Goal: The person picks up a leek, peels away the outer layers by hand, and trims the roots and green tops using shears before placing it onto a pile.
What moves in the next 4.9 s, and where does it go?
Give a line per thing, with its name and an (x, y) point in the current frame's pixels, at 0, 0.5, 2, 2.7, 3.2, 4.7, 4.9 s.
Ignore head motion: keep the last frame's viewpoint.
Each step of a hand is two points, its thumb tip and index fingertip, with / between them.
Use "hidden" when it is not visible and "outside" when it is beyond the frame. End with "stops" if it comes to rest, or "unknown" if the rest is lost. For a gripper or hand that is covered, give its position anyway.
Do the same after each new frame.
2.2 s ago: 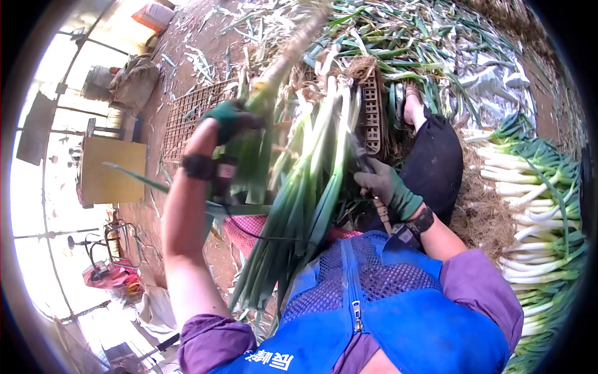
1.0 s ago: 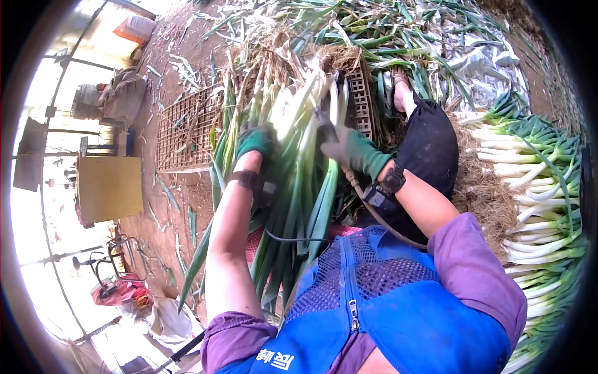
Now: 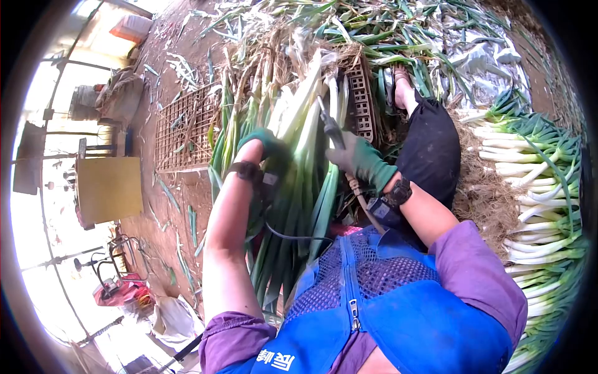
air nozzle gun with hose: (333, 130) (326, 91) hidden hidden hidden hidden hidden
thick bunch of leeks: (288, 136) (288, 129) (338, 143) (292, 158) (290, 160) (207, 225) (200, 217)
handful of leek peelings and leaves: hidden hidden hidden hidden hidden (281, 139) (293, 132)
left hand: (282, 154)/(274, 147) (290, 136)/(281, 128) (325, 147)/(325, 143) (294, 177)/(293, 163) (300, 170)/(291, 160) (223, 279)/(240, 205) (213, 284)/(235, 220)
right hand: (329, 151)/(337, 143) (322, 104)/(333, 111) (345, 166)/(332, 155) (327, 174)/(314, 162) (281, 209)/(276, 197) (264, 135)/(242, 100) (278, 170)/(256, 151)

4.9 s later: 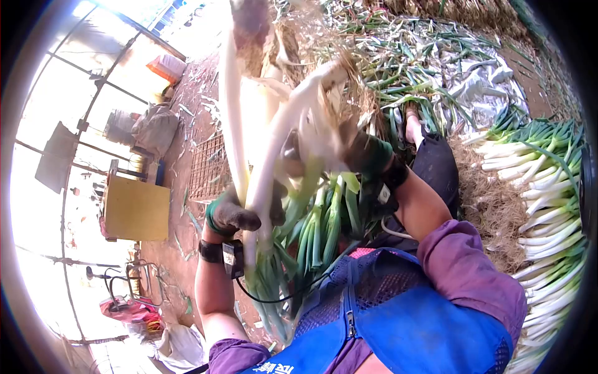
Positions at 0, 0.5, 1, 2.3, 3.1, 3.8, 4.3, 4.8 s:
thick bunch of leeks: (254, 182) (257, 196) (278, 204) (178, 210) (300, 180) (547, 177) hidden hidden
handful of leek peelings and leaves: (322, 131) (391, 46) (359, 84) (511, 185) hidden hidden hidden hidden
left hand: (257, 227)/(279, 190) (254, 243)/(273, 220) (283, 243)/(294, 224) (176, 201)/(175, 186) (308, 207)/(300, 180) (529, 158)/(560, 130) (365, 131)/(359, 112) (356, 164)/(343, 173)
right hand: (313, 156)/(297, 144) (400, 12)/(396, 8) (350, 90)/(338, 82) (538, 154)/(546, 150) (306, 158)/(270, 150) (548, 198)/(554, 174) unknown

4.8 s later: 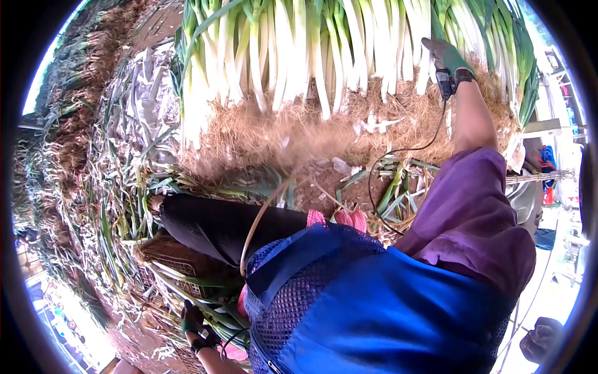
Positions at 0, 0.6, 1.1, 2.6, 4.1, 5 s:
pair of long leeks: (210, 309) (199, 314) (214, 315) (223, 360) (222, 364) (209, 358)
strip of leek skins and leaves: hidden hidden hidden (124, 223) (144, 278) (271, 169)
left hand: (185, 299)/(191, 311) (185, 307)/(191, 307) (206, 316)/(208, 316) (231, 366)/(230, 358) (222, 366)/(221, 360) (215, 358)/(213, 354)
right hand: (422, 45)/(428, 39) (208, 157)/(200, 151) (195, 309)/(203, 304) (89, 199)/(89, 196) (140, 266)/(141, 266) (256, 169)/(252, 151)

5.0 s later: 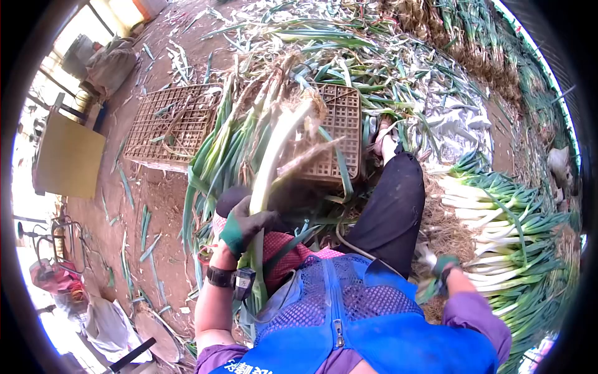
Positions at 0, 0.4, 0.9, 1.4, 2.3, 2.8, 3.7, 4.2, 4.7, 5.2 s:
air nozzle gun with hose: hidden hidden hidden hidden hidden hidden hidden hidden (385, 162) (400, 141)
pair of long leeks: (261, 194) (268, 202) (273, 210) (310, 165) (517, 129) (510, 308) hidden hidden hidden hidden
strip of leek skins and leaves: (427, 271) (381, 25) hidden hidden hidden hidden hidden hidden hidden hidden
small bunch of leeks: hidden hidden hidden hidden hidden hidden (257, 126) (257, 126) (262, 113) (259, 112)
left hand: (274, 215)/(270, 205) (281, 215)/(275, 208) (278, 226)/(276, 215) (319, 196)/(310, 159) (306, 178)/(309, 163) (327, 197)/(330, 188) (380, 215)/(378, 208) (234, 155)/(230, 150) (273, 132)/(260, 122) (257, 125)/(253, 123)
right hand: (432, 262)/(441, 257) (384, 57)/(377, 49) (417, 103)/(414, 98) (337, 139)/(311, 126) (552, 199)/(555, 188) (503, 302)/(509, 311) (454, 220)/(464, 208) (339, 235)/(335, 230) (389, 202)/(376, 199) (397, 211)/(384, 194)

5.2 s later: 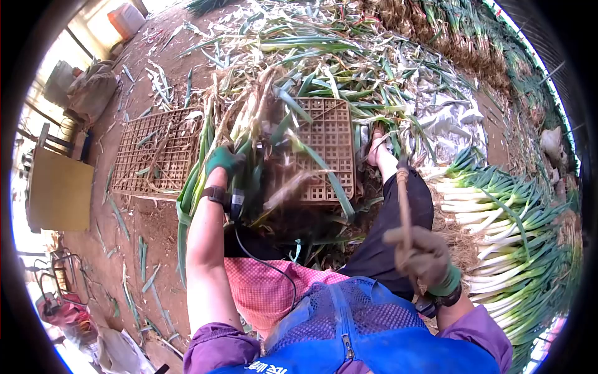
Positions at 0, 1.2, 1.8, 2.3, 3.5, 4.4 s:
air nozzle gun with hose: (403, 178) (310, 174) (328, 208) (333, 209) (330, 211) (314, 144)
small bunch of leeks: (243, 140) (292, 155) (294, 166) (302, 162) (315, 170) (305, 171)
left hand: (242, 157)/(238, 153) (286, 175)/(280, 169) (297, 189)/(287, 179) (304, 187)/(299, 170) (310, 190)/(307, 190) (287, 192)/(285, 200)
right hand: (400, 257)/(386, 238) (316, 204)/(320, 174) (329, 235)/(331, 215) (335, 232)/(337, 210) (336, 234)/(338, 208) (318, 164)/(324, 157)

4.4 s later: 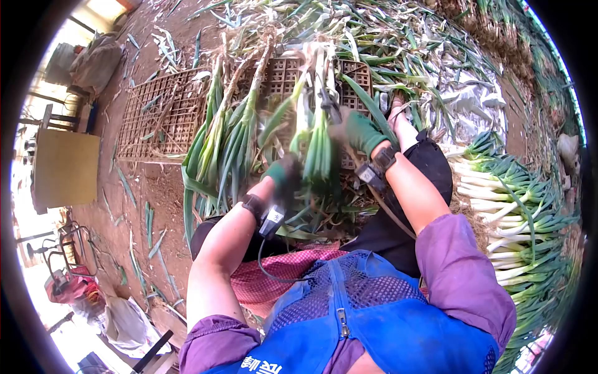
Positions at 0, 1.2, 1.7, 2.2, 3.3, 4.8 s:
air nozzle gun with hose: (331, 107) (317, 130) (333, 145) (318, 173) (318, 195) (323, 201)
small bunch of leeks: (320, 136) (293, 151) stops
leafy leek stalks: (245, 122) (245, 122) (281, 125) (290, 143) (288, 150) (286, 142)
left hand: (299, 157)/(296, 165) (287, 160)/(278, 153) (284, 151)/(278, 148) (293, 183)/(286, 181) (291, 166)/(286, 164) (285, 173)/(295, 164)
right hand: (334, 129)/(341, 122) (323, 156)/(331, 136) (329, 167)/(339, 149) (327, 199)/(327, 176) (324, 220)/(329, 195) (331, 226)/(331, 201)

